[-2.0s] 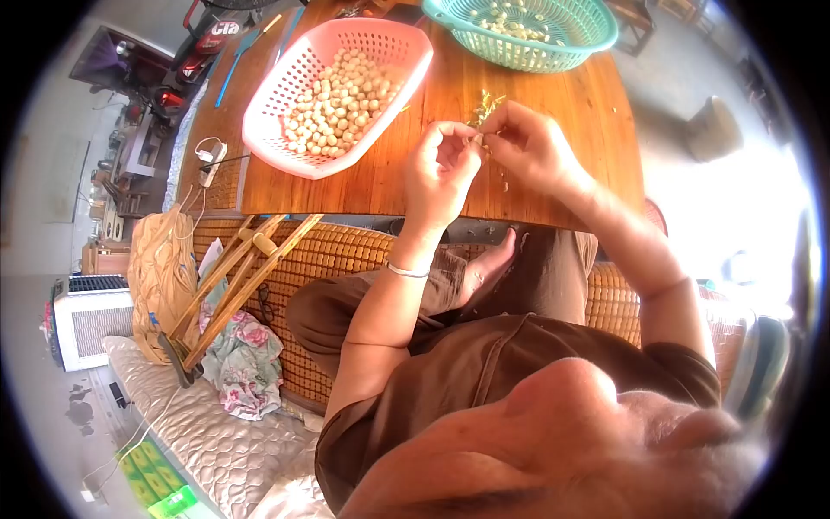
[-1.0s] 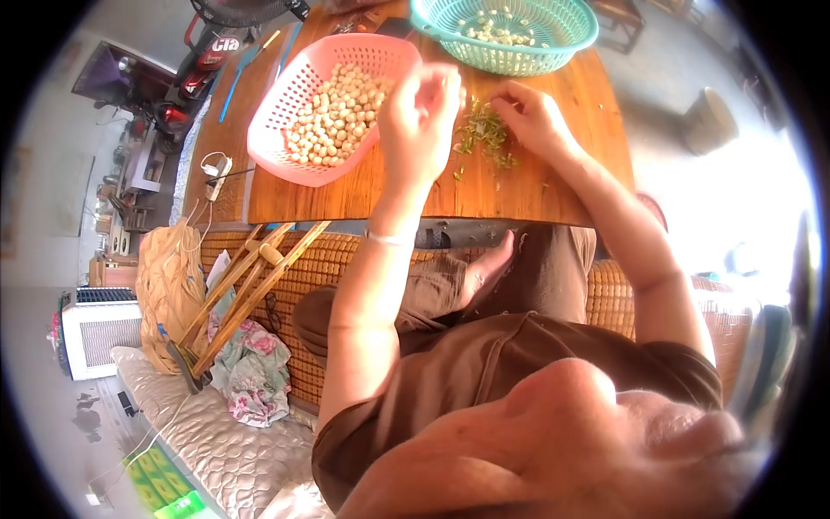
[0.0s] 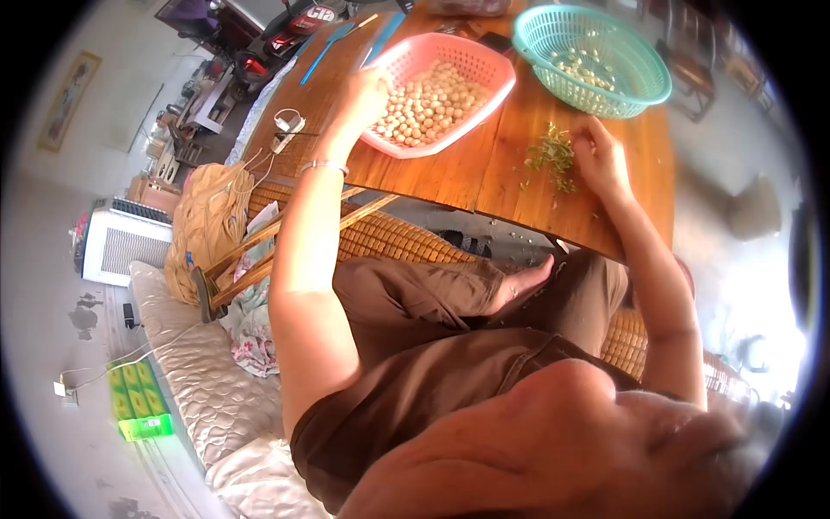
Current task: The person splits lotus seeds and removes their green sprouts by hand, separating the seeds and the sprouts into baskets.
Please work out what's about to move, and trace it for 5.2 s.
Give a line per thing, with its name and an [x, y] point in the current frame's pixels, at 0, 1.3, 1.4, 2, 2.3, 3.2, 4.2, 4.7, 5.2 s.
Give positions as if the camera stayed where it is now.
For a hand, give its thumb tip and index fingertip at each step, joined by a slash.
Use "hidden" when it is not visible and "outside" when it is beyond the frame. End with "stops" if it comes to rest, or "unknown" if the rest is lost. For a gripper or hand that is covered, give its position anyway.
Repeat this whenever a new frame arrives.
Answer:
pale lotus seed: hidden [500, 120] [534, 145] [549, 149] [551, 149] [546, 150] stops
left hand: [381, 75]/[387, 80] [497, 118]/[491, 109] [531, 147]/[530, 134] [546, 154]/[545, 145] [547, 158]/[547, 145] [544, 156]/[542, 151] stops
right hand: [579, 135]/[576, 126] [567, 141]/[566, 131] [562, 150]/[563, 140] [557, 153]/[559, 145] [559, 152]/[561, 150] [555, 153]/[551, 152] [556, 157]/[556, 159] [558, 150]/[556, 145] [554, 155]/[553, 144]

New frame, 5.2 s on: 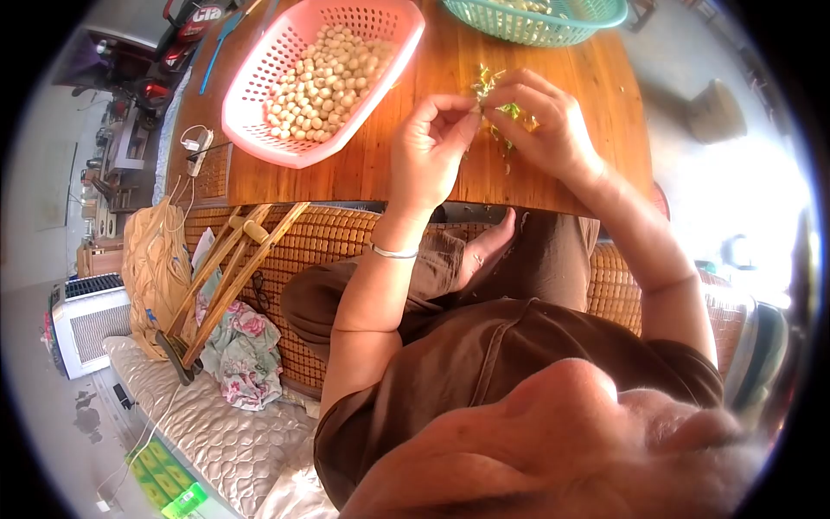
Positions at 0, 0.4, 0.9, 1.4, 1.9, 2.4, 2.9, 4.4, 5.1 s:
pale lotus seed: [479, 109] [484, 113] [478, 112] [477, 111] [475, 111] [475, 108] [463, 119] [478, 126] [478, 119]
left hand: [478, 118]/[474, 103] [480, 121]/[477, 115] [476, 117]/[475, 105] [477, 121]/[473, 108] [474, 119]/[478, 99] [469, 117]/[471, 101] [458, 112]/[468, 109] [480, 129]/[480, 134] [478, 127]/[474, 123]
right hand: [496, 112]/[493, 98] [497, 115]/[502, 106] [504, 103]/[503, 92] [491, 112]/[490, 101] [499, 106]/[502, 101] [511, 103]/[505, 94] [501, 120]/[504, 116] [489, 136]/[503, 134] [484, 118]/[494, 130]

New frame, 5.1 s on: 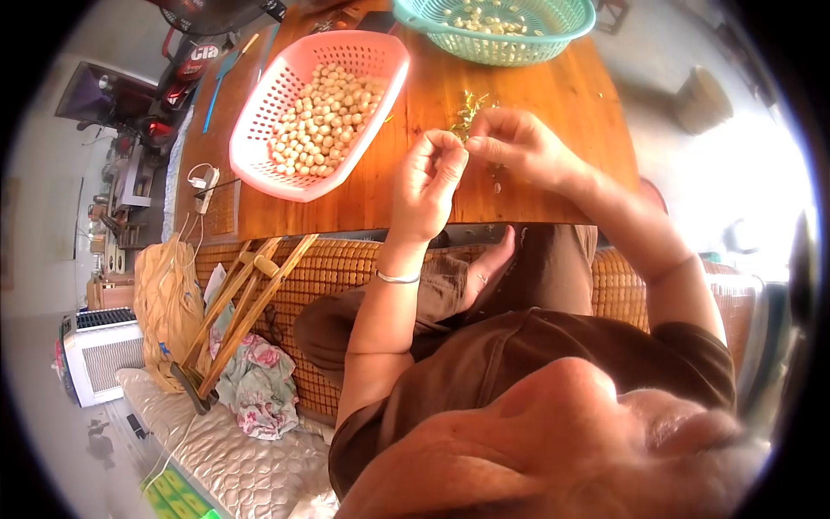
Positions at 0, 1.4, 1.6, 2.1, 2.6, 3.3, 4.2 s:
pale lotus seed: [464, 144] [461, 148] [463, 148] [449, 143] [450, 131] [460, 126] [470, 131]
left hand: [464, 151]/[461, 148] [460, 151]/[455, 156] [464, 154]/[458, 157] [451, 142]/[452, 145] [449, 137]/[443, 126] [465, 135]/[457, 116] [469, 139]/[463, 130]
right hand: [469, 142]/[480, 152] [466, 150]/[477, 153] [467, 152]/[479, 155] [481, 113]/[484, 126] [492, 110]/[497, 105] [492, 129]/[491, 120] [482, 135]/[477, 121]

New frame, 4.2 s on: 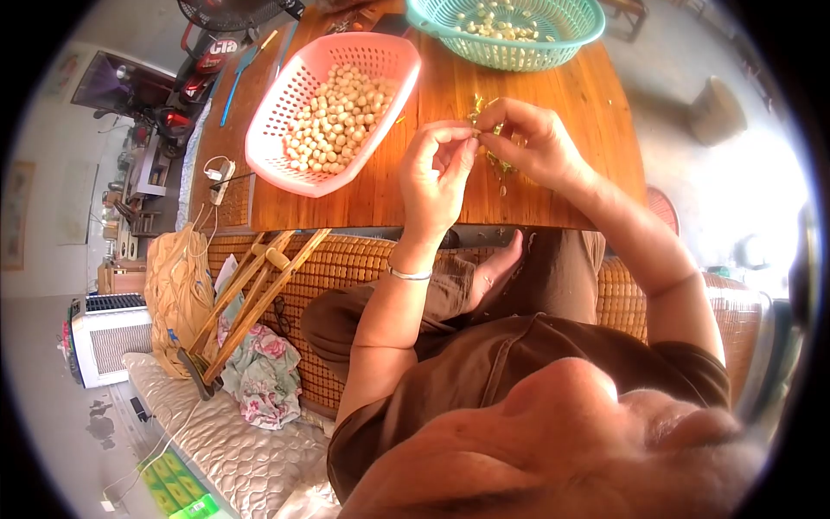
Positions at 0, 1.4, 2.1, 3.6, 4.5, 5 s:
pale lotus seed: [476, 135] [475, 146] [468, 132] [457, 136] hidden hidden
left hand: [475, 143]/[469, 133] [472, 152]/[468, 152] [462, 139]/[459, 128] [452, 136]/[452, 134] outside [466, 163]/[469, 159]
right hand: [488, 138]/[483, 125] [488, 146]/[486, 143] [483, 137]/[479, 128] [494, 111]/[495, 106] [510, 91]/[508, 93] [526, 88]/[505, 87]

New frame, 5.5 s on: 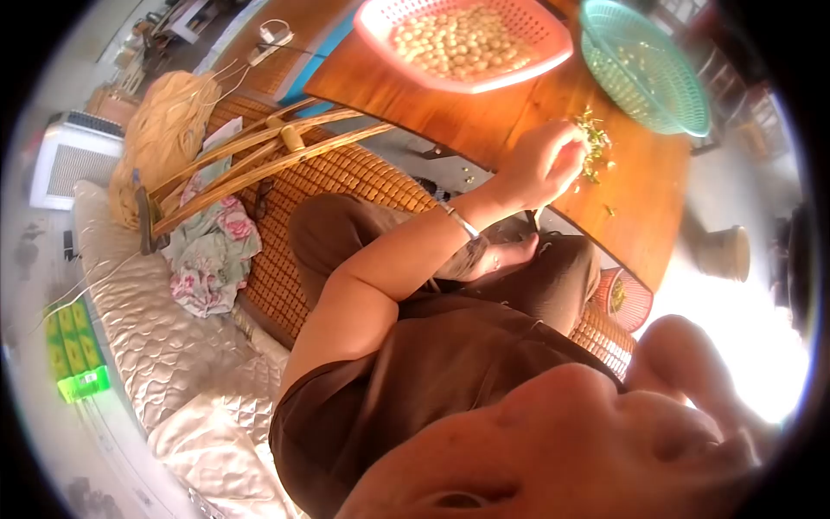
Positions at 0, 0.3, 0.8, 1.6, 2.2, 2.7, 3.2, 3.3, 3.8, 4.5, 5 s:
pale lotus seed: hidden hidden hidden hidden hidden hidden hidden hidden hidden [514, 30] [571, 133]
left hand: [582, 155]/[582, 151] [581, 156]/[581, 152] [583, 158]/[582, 154] [583, 158]/[581, 157] [581, 158]/[579, 158] [584, 159]/[583, 157] [589, 155]/[583, 162] [587, 164]/[579, 174] [452, 24]/[442, 27] [511, 30]/[514, 27] [569, 138]/[570, 127]
right hand: [645, 469]/[602, 465] [594, 498]/[553, 494] [592, 510]/[553, 509] [591, 512]/[556, 511] [591, 509]/[561, 510] [740, 376]/[722, 374] [626, 113]/[616, 110] [627, 115]/[617, 110] [625, 116]/[620, 119] [625, 126]/[625, 125] [604, 136]/[596, 128]

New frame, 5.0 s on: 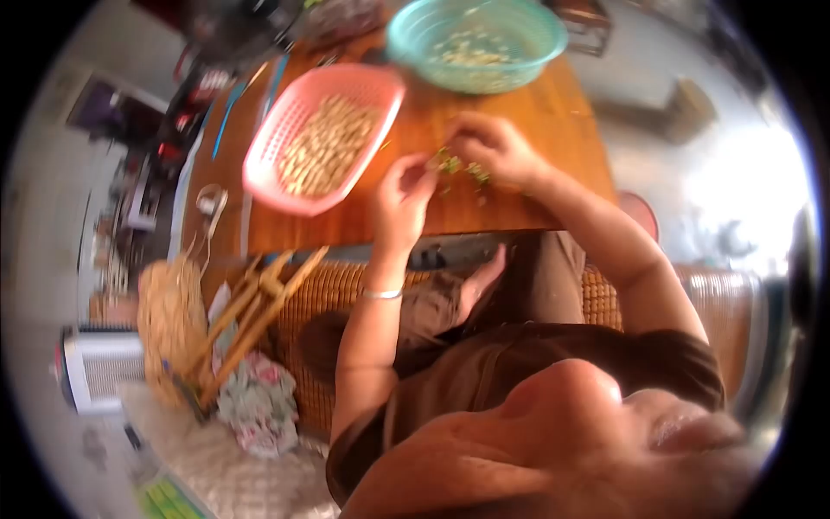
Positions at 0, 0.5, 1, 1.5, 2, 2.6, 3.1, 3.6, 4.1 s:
right hand: [457, 142]/[448, 141] [442, 159]/[440, 152] [438, 163]/[440, 159] [441, 163]/[440, 159] [442, 165]/[445, 161] [446, 160]/[448, 157] [444, 153]/[441, 148] [445, 162]/[443, 157] [442, 161]/[443, 155]

